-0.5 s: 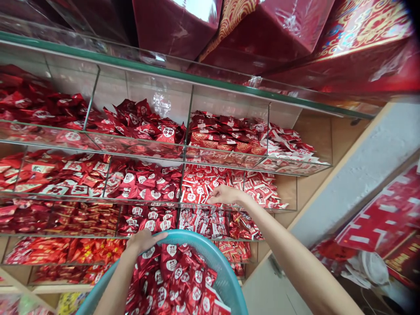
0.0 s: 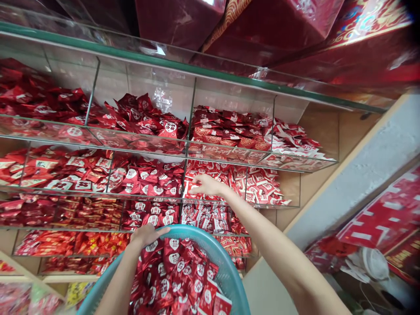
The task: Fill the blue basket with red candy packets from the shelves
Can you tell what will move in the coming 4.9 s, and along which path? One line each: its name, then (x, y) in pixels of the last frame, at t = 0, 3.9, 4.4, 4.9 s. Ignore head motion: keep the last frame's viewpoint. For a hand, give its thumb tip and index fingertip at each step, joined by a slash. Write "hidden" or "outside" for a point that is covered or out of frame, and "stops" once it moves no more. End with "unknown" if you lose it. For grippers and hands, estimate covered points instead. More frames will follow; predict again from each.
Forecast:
blue plastic basket: (168, 278) hidden (180, 268) (176, 268)
bunch of red-and-white candy packets: hidden (207, 180) (221, 171) (204, 169)
right hand: (191, 193)/(195, 189) (205, 185)/(206, 176) (211, 173)/(214, 174) (196, 168)/(199, 172)

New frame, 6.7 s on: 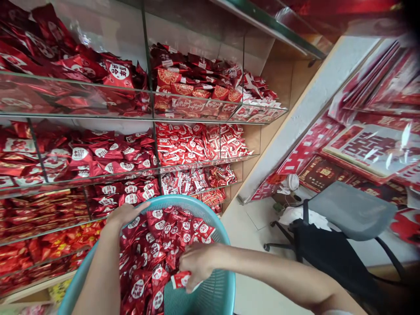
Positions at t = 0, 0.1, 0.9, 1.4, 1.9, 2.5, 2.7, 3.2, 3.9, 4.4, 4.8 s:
blue plastic basket: (154, 262) (154, 264) (155, 267) (154, 268) (154, 268) (157, 265) (156, 264) (157, 254) (161, 244) stops
bunch of red-and-white candy packets: (182, 279) (177, 289) (193, 253) (191, 270) (189, 278) hidden hidden hidden hidden hidden hidden
right hand: (190, 296)/(195, 279) (191, 301)/(190, 286) (193, 257)/(196, 255) (192, 268)/(194, 265) (199, 265)/(188, 258) (205, 229)/(201, 227) (206, 227)/(201, 225) (200, 232)/(200, 223) (197, 143)/(202, 140) (198, 140)/(201, 139) (201, 140)/(201, 140)

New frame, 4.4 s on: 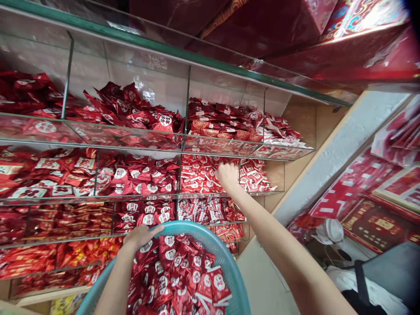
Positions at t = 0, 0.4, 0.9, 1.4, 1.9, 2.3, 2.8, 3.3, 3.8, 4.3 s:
blue plastic basket: (169, 277) (169, 278) (166, 281) (164, 295) (160, 312) (160, 312) (159, 311) (158, 310) (158, 311) (158, 314)
bunch of red-and-white candy packets: hidden (221, 170) (224, 183) (210, 221) (201, 275) outside outside outside outside outside
right hand: (219, 169)/(222, 168) (221, 169)/(221, 169) (222, 181)/(221, 177) (212, 210)/(206, 212) unknown

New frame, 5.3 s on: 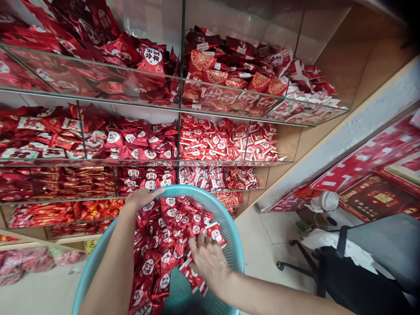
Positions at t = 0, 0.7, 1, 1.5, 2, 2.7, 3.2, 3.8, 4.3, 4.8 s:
blue plastic basket: (163, 255) (161, 254) (161, 252) (165, 242) (168, 238) (169, 237) (168, 238) (168, 240) (164, 248) (161, 254)
bunch of red-and-white candy packets: (192, 269) (198, 262) hidden hidden hidden hidden hidden hidden hidden hidden
red candy packets with white edges: hidden hidden hidden hidden hidden hidden hidden (223, 141) (224, 144) (214, 232)
right hand: (197, 255)/(194, 240) (199, 246)/(204, 227) (215, 230)/(212, 222) (221, 148)/(225, 143) (231, 146)/(230, 147) (241, 131)/(239, 133) (224, 148)/(224, 147) (220, 146)/(224, 139) (226, 143)/(226, 138) (220, 238)/(208, 227)

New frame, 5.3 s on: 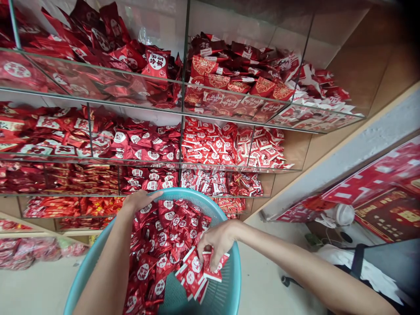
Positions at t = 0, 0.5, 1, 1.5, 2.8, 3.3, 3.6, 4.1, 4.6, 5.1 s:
blue plastic basket: (157, 257) (158, 257) (158, 256) (161, 246) (163, 240) (161, 245) (157, 255) stops
red candy packet with white edges: hidden hidden hidden hidden (220, 148) (221, 147) (220, 148) (198, 233) (200, 239) (195, 250)
right hand: (215, 275)/(205, 267) (221, 271)/(204, 258) (210, 263)/(206, 265) (215, 164)/(217, 164) (224, 156)/(219, 143) (222, 154)/(219, 140) (219, 157)/(217, 138) (205, 232)/(193, 226) (206, 232)/(200, 236) (200, 243)/(195, 244)

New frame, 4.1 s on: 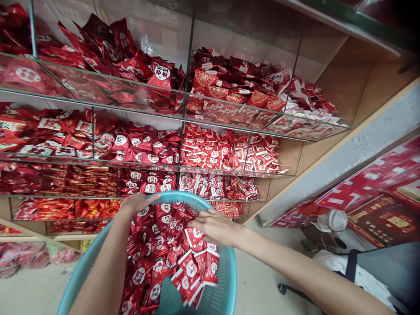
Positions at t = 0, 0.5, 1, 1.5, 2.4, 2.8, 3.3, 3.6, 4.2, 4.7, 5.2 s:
blue plastic basket: (153, 260) (153, 260) (153, 261) (155, 255) (158, 245) (158, 244) (158, 245) (158, 245) (158, 244) (157, 247) (153, 257)
red candy packet with white edges: (196, 235) (197, 242) (192, 252) (194, 247) hidden hidden hidden hidden hidden hidden hidden
right hand: (203, 234)/(191, 229) (203, 235)/(197, 239) (198, 245)/(192, 247) (202, 253)/(198, 254) (231, 150)/(227, 151) (233, 151)/(230, 153) (223, 155)/(218, 154) (221, 162)/(212, 150) (213, 164)/(211, 155) stops

